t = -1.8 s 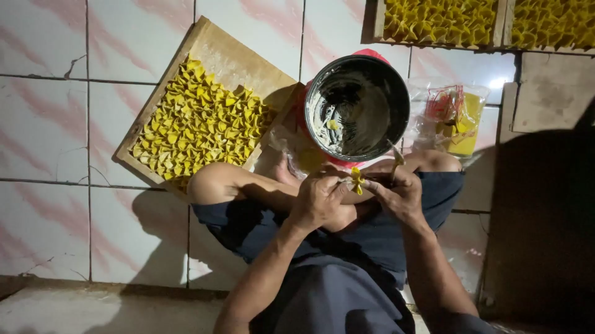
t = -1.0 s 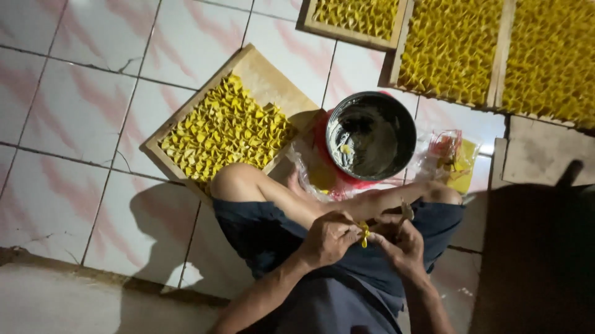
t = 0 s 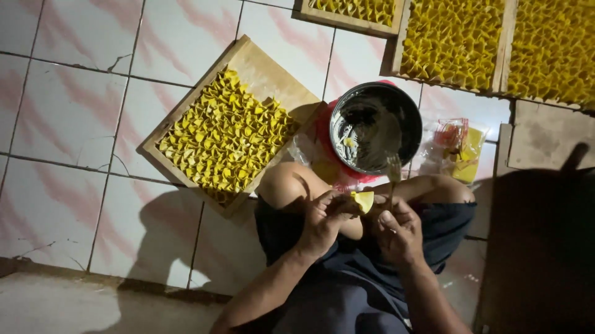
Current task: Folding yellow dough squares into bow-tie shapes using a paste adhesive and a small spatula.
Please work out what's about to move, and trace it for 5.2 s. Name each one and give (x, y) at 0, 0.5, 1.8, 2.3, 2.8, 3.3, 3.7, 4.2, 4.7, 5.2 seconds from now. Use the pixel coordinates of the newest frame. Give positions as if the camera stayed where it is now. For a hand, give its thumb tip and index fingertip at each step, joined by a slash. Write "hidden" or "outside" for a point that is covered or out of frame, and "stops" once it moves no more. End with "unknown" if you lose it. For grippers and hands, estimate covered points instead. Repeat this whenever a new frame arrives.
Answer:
metal fork: (392, 181) (378, 165) (395, 138) (408, 139) (513, 137) (491, 178) (481, 177) (479, 172) (484, 172) (509, 175)
yellow dough bow-tie: (363, 201) (360, 191) (261, 98) hidden hidden hidden hidden hidden hidden hidden
stack of yellow dough squares: (467, 158) (467, 158) (467, 158) (467, 158) (467, 158) (467, 158) (462, 158) (461, 155) (469, 151) (469, 142)
clear plastic bag with red logo: (452, 147) (452, 147) (452, 147) (452, 147) (452, 147) (452, 147) (440, 140) (446, 137) (461, 131) (471, 116)
left hand: (360, 208)/(359, 207) (356, 187)/(367, 173) (260, 99)/(257, 92) (258, 100)/(258, 91) (354, 133)/(361, 120) (450, 147)/(463, 148) (456, 166)/(444, 159) (452, 162)/(439, 155) (463, 154)/(450, 144) (456, 146)/(452, 137)
right hand: (382, 214)/(378, 201) (364, 187)/(364, 183) (386, 157)/(386, 154) (396, 155)/(395, 152) (495, 151)/(493, 144) (473, 178)/(481, 177) (456, 177)/(467, 177) (452, 172)/(462, 175) (463, 174)/(468, 175) (489, 178)/(493, 178)

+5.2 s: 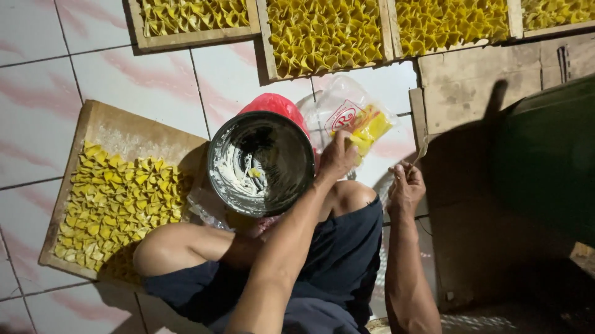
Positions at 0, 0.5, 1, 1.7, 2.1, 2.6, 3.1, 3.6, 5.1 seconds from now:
metal fork: (420, 155) (417, 157) (364, 137) (301, 113) (338, 96) (334, 126) (324, 135) (320, 139) (258, 183)
black pot of paste: (260, 164) (260, 164) (260, 164) (242, 178) (243, 148) (107, 266) stops
red plastic-covered container: (273, 104) (273, 104) (273, 104) (219, 164) (229, 148) (164, 186) stops
stack of yellow dough squares: (365, 137) (327, 156) (184, 211) (206, 217) (217, 220) (228, 212) (239, 206) (262, 194) (236, 225)
clear plastic bag with red logo: (350, 119) (334, 122) (280, 173) stops
crumpled clear plastic bag: (210, 210) (210, 210) (210, 210) (210, 210) (210, 210) (210, 210) (210, 210) (219, 196) (194, 212)
left hand: (354, 146)/(349, 135) (316, 154)/(307, 137) (190, 213)/(178, 208) (222, 215)/(209, 200) (239, 216)/(240, 216) (257, 201)/(255, 199) (269, 188)/(262, 186) (248, 176)/(249, 172) (231, 209)/(234, 211)
right hand: (401, 164)/(406, 161) (395, 166)/(401, 164) (310, 183)/(317, 178) (301, 133)/(303, 128) (333, 111)/(334, 106) (322, 146)/(319, 144) (315, 154)/(313, 156) (311, 158)/(309, 160) (253, 204)/(253, 193)

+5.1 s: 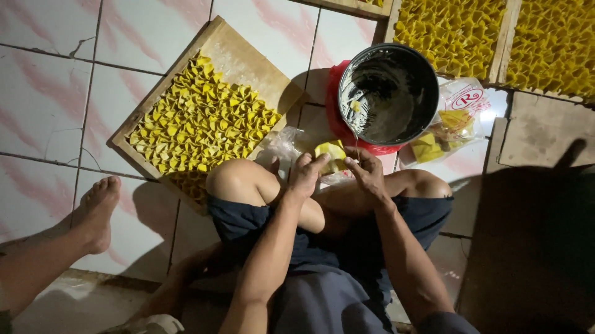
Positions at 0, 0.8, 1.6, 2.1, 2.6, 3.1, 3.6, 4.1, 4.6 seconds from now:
metal fork: (356, 141) (364, 136) (389, 113) (388, 121) (386, 129) (385, 137) (365, 146) (396, 137) (395, 145)
yellow dough square: (330, 152) (321, 154) (322, 149) (338, 152) (334, 147) (337, 139) (346, 135) (336, 143) (357, 160)
left hand: (327, 153)/(323, 159) (324, 157)/(318, 162) (316, 149)/(314, 156) (337, 148)/(335, 155) (336, 143)/(333, 155) (322, 125)/(326, 130) (326, 120)/(340, 124) (326, 127)/(332, 131) (352, 153)/(362, 155)
right hand: (344, 158)/(345, 149) (365, 147)/(372, 149) (395, 128)/(394, 123) (391, 146)/(394, 143) (384, 150)/(391, 152) (406, 151)/(396, 137) (376, 167)/(376, 158) (378, 163)/(383, 155) (369, 161)/(374, 155)

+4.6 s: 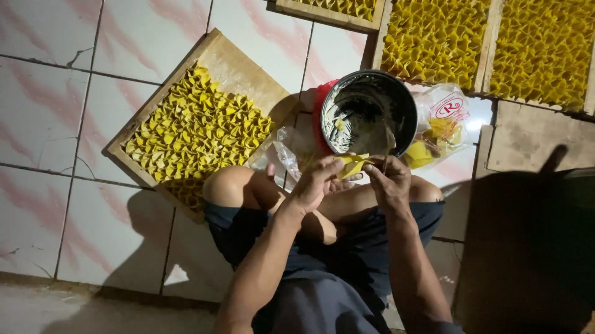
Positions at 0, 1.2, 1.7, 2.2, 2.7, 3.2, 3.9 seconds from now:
metal fork: (388, 150) (397, 160) (395, 157) (390, 159) (364, 181) (377, 161) (370, 168)
yellow dough square: (351, 165) (363, 179) (357, 183) (353, 188) (336, 207) (331, 180) (350, 198)
left hand: (346, 158)/(356, 160) (361, 180)/(359, 178) (354, 184)/(354, 181) (347, 187)/(348, 185) (334, 206)/(335, 205) (330, 187)/(324, 184) (345, 203)/(357, 197)
right hand: (363, 166)/(368, 160) (362, 182)/(372, 171) (361, 184)/(373, 163) (358, 189)/(370, 163) (345, 204)/(353, 183) (361, 187)/(367, 167) (349, 197)/(359, 175)

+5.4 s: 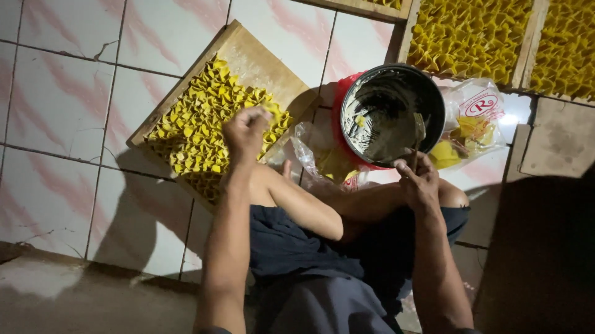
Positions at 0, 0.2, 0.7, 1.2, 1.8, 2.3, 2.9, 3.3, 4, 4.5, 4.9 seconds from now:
metal fork: (417, 141) (411, 141) (408, 136) (409, 134) (413, 133) (416, 136) (412, 139) (409, 138) (378, 159) hidden hidden
yellow dough square: (270, 110) (241, 89) (248, 81) hidden hidden hidden hidden hidden hidden hidden hidden
yellow dough square: hidden hidden hidden hidden hidden hidden (334, 166) (333, 158) (335, 155) (343, 153) (343, 149)
left hand: (271, 116)/(269, 113) (240, 90)/(239, 85) (245, 83)/(246, 77) (247, 89)/(245, 81) (296, 126)/(306, 116) (345, 171)/(338, 175) (338, 168)/(338, 169) (327, 148)/(327, 145) (326, 139)/(332, 146) (337, 143)/(342, 146) (345, 138)/(346, 145)
right hand: (398, 163)/(406, 150) (396, 161)/(402, 149) (394, 159)/(397, 146) (394, 159)/(397, 144) (400, 158)/(402, 145) (402, 160)/(404, 148) (400, 162)/(402, 150) (397, 163)/(400, 150) (377, 170)/(382, 162) (416, 164)/(410, 161) (413, 156)/(412, 161)

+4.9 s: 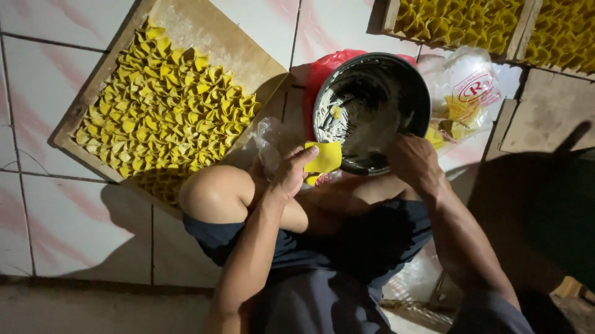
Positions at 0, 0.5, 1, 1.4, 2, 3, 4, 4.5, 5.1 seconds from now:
metal fork: hidden hidden (383, 157) (366, 165) (385, 172) hidden (365, 169) (366, 183) (393, 155)
yellow dough square: (323, 157) (324, 157) (320, 153) (342, 159) (327, 147) (325, 152) (335, 154) (340, 163) (324, 156)
left hand: (325, 144)/(325, 149) (325, 142)/(324, 150) (314, 136)/(318, 142) (323, 145)/(331, 143) (305, 134)/(315, 129) (313, 136)/(317, 140) (313, 140)/(324, 137) (313, 148)/(324, 145) (305, 143)/(313, 143)
right hand: (398, 151)/(397, 154) (392, 152)/(395, 153) (408, 166)/(396, 155) (377, 192)/(378, 175) (397, 193)/(397, 182) (394, 149)/(393, 157) (386, 191)/(382, 177) (377, 203)/(377, 190) (403, 174)/(401, 166)

